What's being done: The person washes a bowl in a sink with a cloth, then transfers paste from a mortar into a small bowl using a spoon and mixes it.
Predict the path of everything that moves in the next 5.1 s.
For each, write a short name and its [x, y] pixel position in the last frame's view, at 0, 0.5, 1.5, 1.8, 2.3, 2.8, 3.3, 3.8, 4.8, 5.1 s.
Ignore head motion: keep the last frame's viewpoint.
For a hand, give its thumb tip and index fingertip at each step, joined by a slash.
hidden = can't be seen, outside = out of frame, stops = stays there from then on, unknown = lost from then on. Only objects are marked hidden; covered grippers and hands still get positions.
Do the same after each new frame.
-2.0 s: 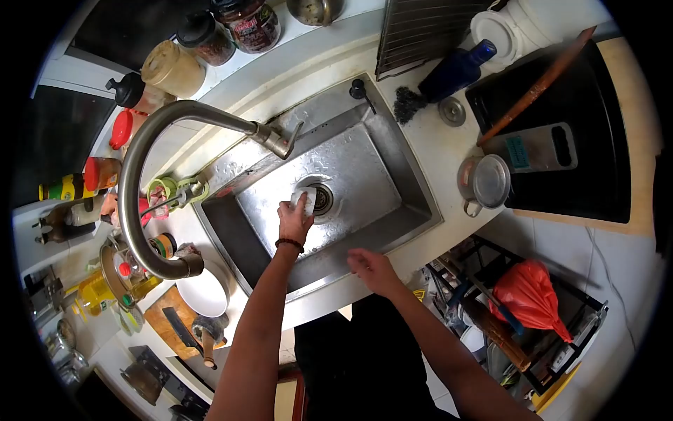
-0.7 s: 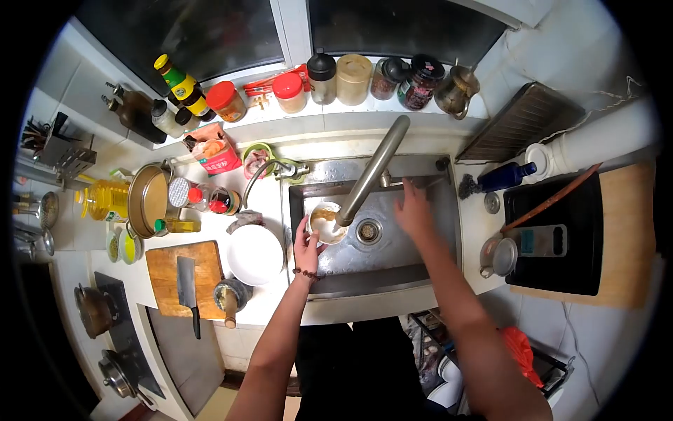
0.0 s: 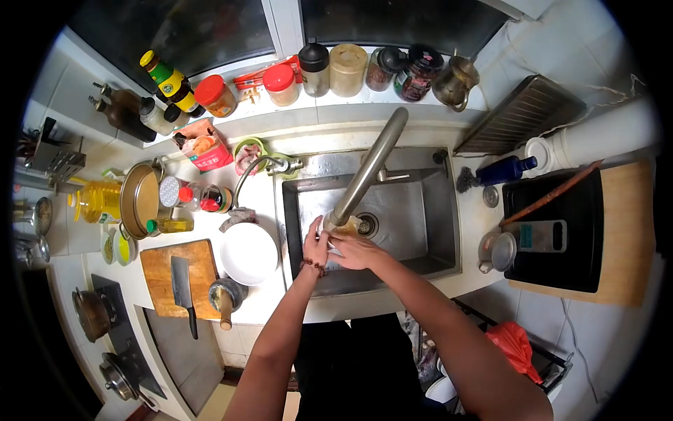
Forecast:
small white bowl: [339, 229] [337, 215] [327, 221] [328, 219] [336, 223] [338, 228] [331, 217] [330, 224] [322, 224] [322, 225]
left hand: [326, 230]/[320, 217] [334, 216]/[328, 204] [313, 226]/[312, 211] [319, 226]/[315, 208] [327, 227]/[326, 214] [332, 225]/[327, 222] [328, 226]/[315, 209] [327, 238]/[317, 218] [314, 235]/[305, 212] [316, 240]/[307, 217]
right hand: [329, 252]/[328, 240] [342, 235]/[340, 231] [320, 241]/[321, 237] [320, 241]/[324, 238] [343, 229]/[353, 211] [352, 227]/[349, 231] [335, 226]/[337, 229] [338, 219]/[344, 221] [334, 225]/[339, 228] [382, 183]/[381, 180]

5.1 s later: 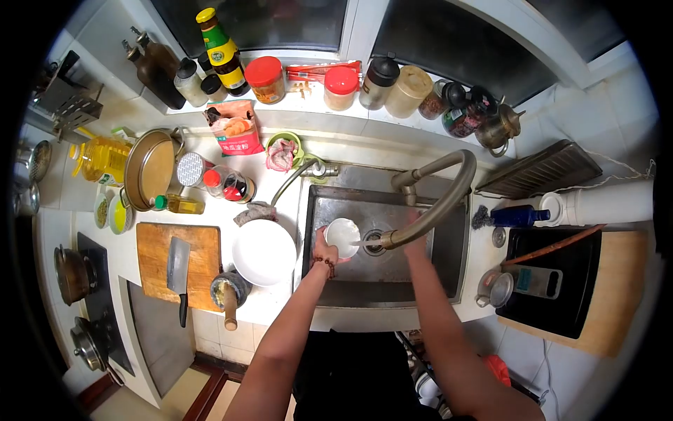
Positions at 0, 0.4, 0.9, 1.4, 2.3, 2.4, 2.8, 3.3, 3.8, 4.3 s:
small white bowl: [342, 237] [341, 248] [333, 264] [333, 256] [350, 252] [352, 245] [355, 237] [352, 240] [351, 247] [356, 233]
pink and white dishcloth: [281, 155] [281, 155] [279, 154] [319, 207] [369, 254] [371, 248] [372, 241] [369, 246] [364, 251] [372, 242]
left hand: [334, 251]/[328, 225] [333, 264]/[326, 237] [326, 276]/[319, 252] [327, 271]/[318, 246] [343, 252]/[340, 237] [346, 251]/[343, 235] [347, 246]/[341, 230] [344, 244]/[337, 231] [342, 248]/[336, 236] [346, 245]/[338, 230]
right hand: [411, 208]/[409, 205] [385, 228]/[386, 217] [273, 169]/[279, 152] [355, 219]/[352, 212] [361, 279]/[355, 275] [364, 272]/[358, 267] [358, 266]/[355, 261] [353, 269]/[353, 265] [359, 273]/[352, 268] [356, 259]/[353, 254]

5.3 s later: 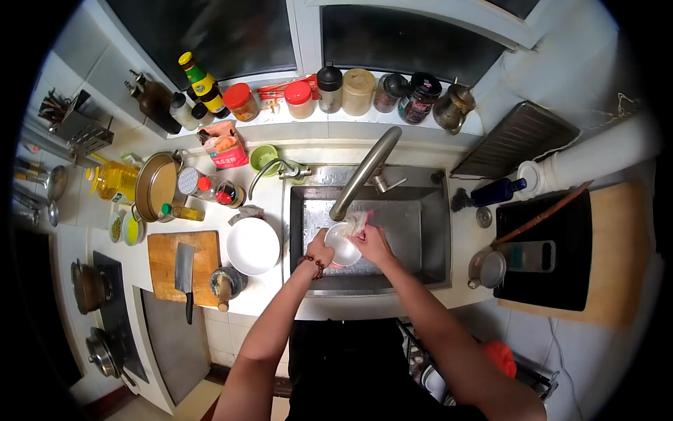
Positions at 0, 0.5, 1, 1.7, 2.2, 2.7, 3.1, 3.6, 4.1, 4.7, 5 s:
small white bowl: [343, 244] [338, 236] [339, 242] [340, 239] [347, 232] [357, 240] [343, 228] [341, 219] [334, 215] [331, 227] [327, 224]
pink and white dishcloth: [359, 222] [356, 223] [354, 231] [361, 237] [389, 247] [390, 237] [367, 216] [394, 198] [356, 229] [345, 217] [346, 231]
left hand: [328, 249]/[331, 231] [330, 246]/[329, 228] [333, 244]/[336, 227] [334, 227]/[341, 225] [342, 236]/[348, 234] [348, 248]/[361, 251] [339, 239]/[344, 231] [328, 226]/[327, 204] [321, 220]/[322, 197] [319, 228]/[318, 213] [313, 224]/[313, 210]
right hand: [347, 236]/[355, 233] [348, 233]/[355, 234] [350, 241]/[358, 235] [352, 239]/[353, 234] [388, 247]/[390, 239] [393, 221]/[393, 223] [365, 210]/[368, 208] [388, 199]/[397, 184] [350, 230]/[354, 219] [340, 215]/[347, 217] [346, 224]/[348, 219]

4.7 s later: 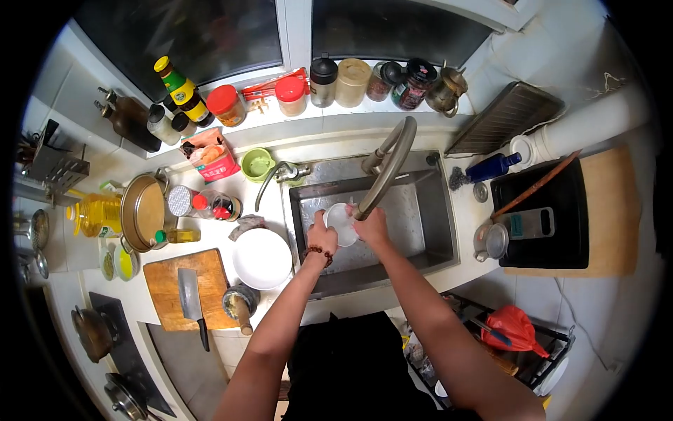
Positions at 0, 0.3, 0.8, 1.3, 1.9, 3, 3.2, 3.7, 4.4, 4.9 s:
small white bowl: [341, 224] [335, 222] [370, 217] [344, 221] [335, 220] [350, 234] [355, 238] [349, 238] [348, 228] [349, 231]
pink and white dishcloth: [354, 213] [357, 226] [376, 243] [364, 233] [399, 202] [389, 225] [363, 233] [381, 230] [359, 234] [368, 224]
left hand: [329, 228]/[324, 212] [321, 225]/[318, 209] [382, 225]/[375, 205] [334, 207]/[334, 210] [316, 207]/[333, 212] [323, 219]/[350, 215] [336, 218]/[360, 218] [345, 223]/[351, 218] [339, 213]/[350, 212] [357, 227]/[341, 211]
right hand: [350, 211]/[356, 212] [356, 220]/[356, 213] [372, 223]/[373, 218] [364, 221]/[364, 214] [395, 180]/[392, 180] [410, 208]/[398, 208] [358, 227]/[361, 212] [377, 217]/[374, 222] [349, 227]/[351, 220] [358, 218]/[359, 210]

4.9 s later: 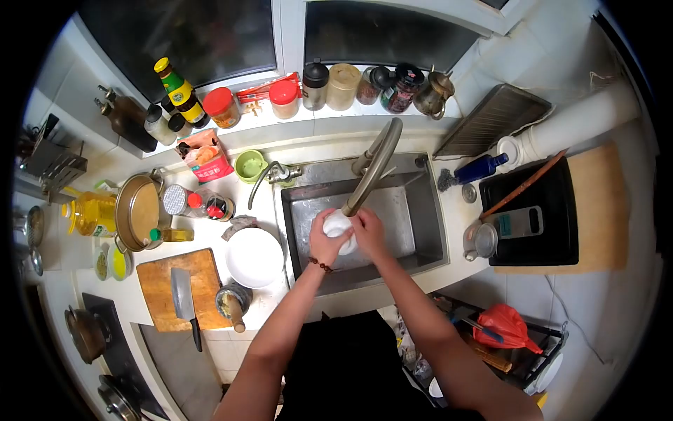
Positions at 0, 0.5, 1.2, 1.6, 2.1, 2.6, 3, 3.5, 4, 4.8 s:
small white bowl: [339, 229] [349, 233] [366, 233] [359, 221] [358, 222] [330, 241] [321, 234] [322, 233] [322, 230] [331, 251]
pink and white dishcloth: [357, 222] [365, 214] [376, 240] [373, 240] [363, 246] [353, 264] [351, 246] [338, 250] [354, 239] [345, 231]
left hand: [347, 224]/[331, 210] [328, 219]/[338, 231] [355, 222]/[361, 237] [333, 216]/[348, 211] [367, 256]/[366, 250] [316, 242]/[318, 226] [304, 244]/[304, 220] [309, 245]/[303, 223] [306, 245]/[296, 221] [325, 261]/[313, 250]
right hand: [348, 216]/[349, 209] [359, 210]/[356, 215] [379, 212]/[361, 214] [381, 221]/[373, 210] [365, 234]/[358, 231] [348, 252]/[348, 237] [353, 225]/[351, 221] [342, 254]/[334, 251] [354, 245]/[345, 227] [339, 225]/[338, 221]

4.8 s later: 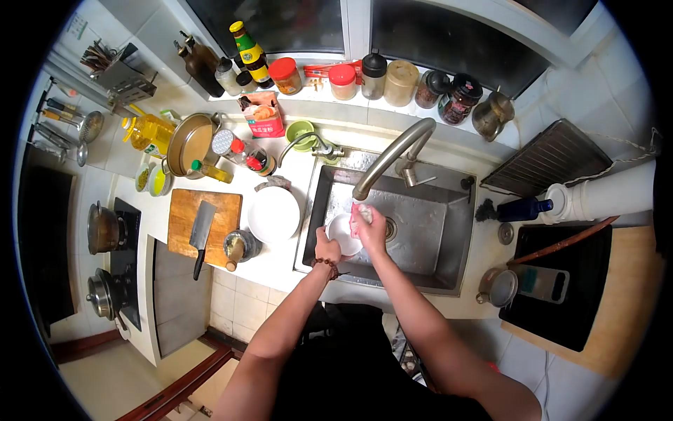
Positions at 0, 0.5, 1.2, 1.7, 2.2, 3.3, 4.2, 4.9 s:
small white bowl: [344, 235] [334, 230] [350, 224] [355, 215] [330, 209] [298, 222] [281, 236] [362, 258]
pink and white dishcloth: [361, 219] [350, 232] [380, 224] [371, 224] [388, 239] [310, 186] [289, 140] [294, 143]
left hand: [334, 242]/[329, 227] [321, 241]/[314, 226] [335, 231]/[332, 209] [338, 221]/[341, 198] [313, 219]/[317, 194] [285, 234]/[281, 210] [276, 242]/[276, 228] [360, 262]/[372, 272]
right hand: [357, 211]/[358, 207] [342, 230]/[352, 221] [387, 197]/[381, 217] [368, 225]/[371, 221] [384, 238]/[386, 236] [309, 178]/[309, 172] [295, 171]/[293, 152] [349, 256]/[368, 237]

